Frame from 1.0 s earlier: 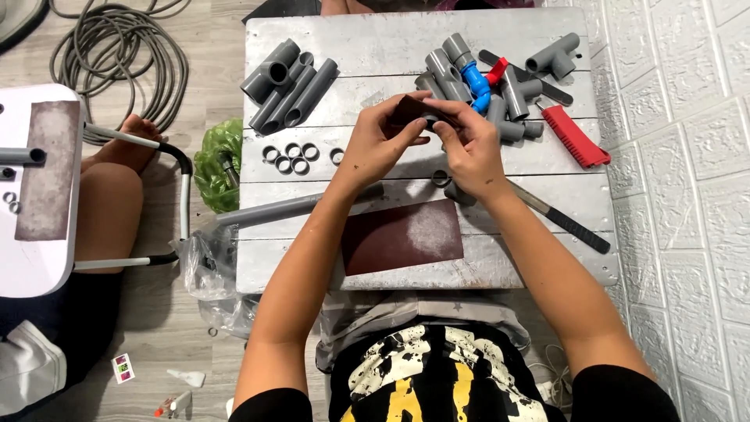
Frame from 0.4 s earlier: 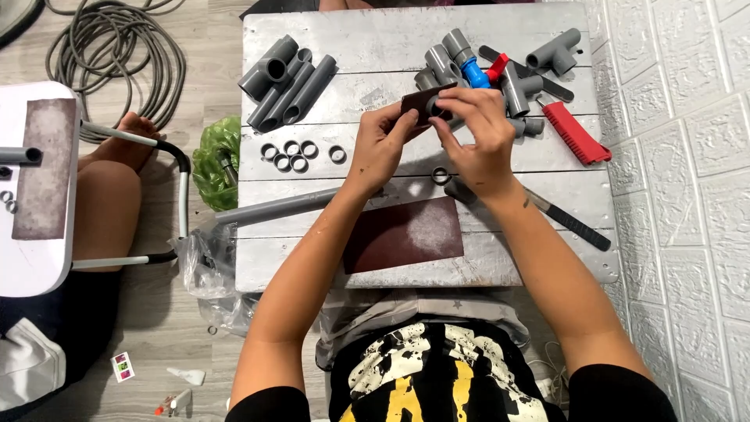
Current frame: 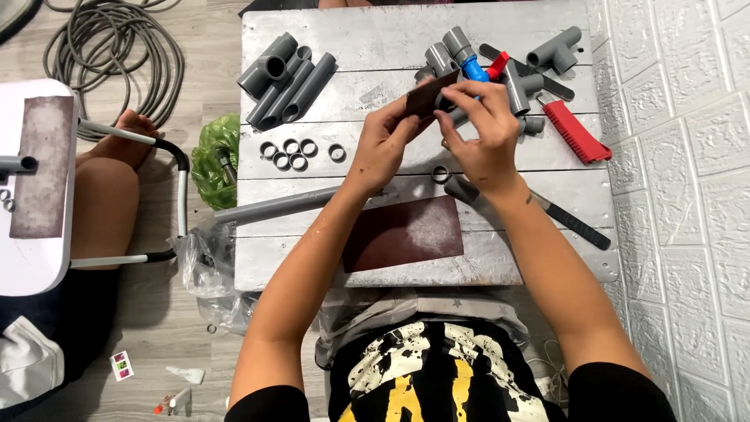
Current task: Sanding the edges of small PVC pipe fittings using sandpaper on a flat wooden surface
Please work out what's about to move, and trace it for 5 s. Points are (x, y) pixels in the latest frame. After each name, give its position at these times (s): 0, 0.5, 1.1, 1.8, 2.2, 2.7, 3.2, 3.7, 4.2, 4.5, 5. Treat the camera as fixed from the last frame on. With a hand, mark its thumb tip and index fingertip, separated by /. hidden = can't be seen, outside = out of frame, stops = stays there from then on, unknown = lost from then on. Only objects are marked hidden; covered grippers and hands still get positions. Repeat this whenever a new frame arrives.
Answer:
small dark brown sandpaper piece: (429, 95) (437, 90) (438, 93) (387, 71) (380, 78) (367, 74) (374, 73) (381, 80) (362, 79) (362, 78) (378, 85)
small gray PVC ring: (444, 101) (440, 102) (448, 98) (455, 176) (469, 256) (465, 224) (467, 224) (475, 226) (460, 106) (452, 124) (471, 133)
left hand: (415, 113)/(434, 82) (421, 123)/(438, 96) (421, 125)/(439, 92) (370, 95)/(372, 51) (368, 101)/(365, 52) (355, 98)/(342, 45) (356, 95)/(353, 44) (363, 99)/(366, 51) (342, 91)/(338, 42) (343, 92)/(342, 43) (358, 98)/(357, 48)
right hand: (435, 105)/(442, 90) (429, 107)/(438, 96) (436, 101)/(447, 91) (445, 195)/(467, 168) (465, 280)/(494, 253) (484, 236)/(486, 211) (490, 220)/(490, 212) (493, 223)/(495, 219) (457, 108)/(459, 88) (454, 135)/(457, 110) (482, 129)/(477, 118)

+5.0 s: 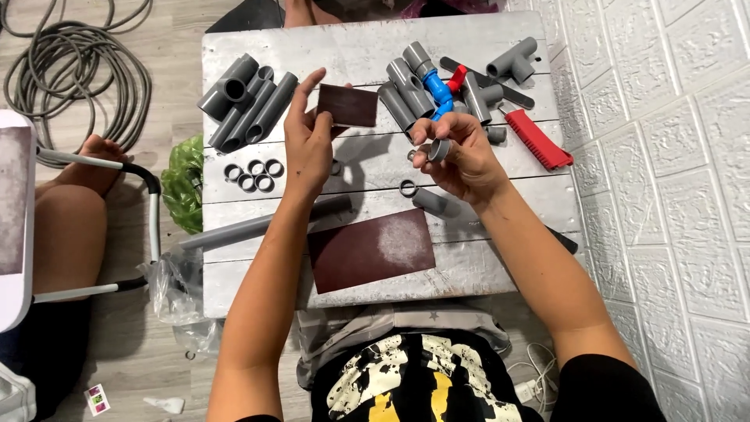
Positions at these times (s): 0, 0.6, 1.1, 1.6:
small dark brown sandpaper piece: (347, 105) (374, 107) (380, 110) (390, 111)
small gray PVC ring: (438, 150) (434, 132) (421, 131) (405, 113)
left hand: (328, 118)/(324, 70) (358, 126)/(350, 104) (377, 133)/(360, 113) (383, 137)/(385, 100)
right hand: (448, 146)/(443, 135) (441, 136)/(447, 124) (423, 147)/(435, 139) (403, 115)/(396, 109)

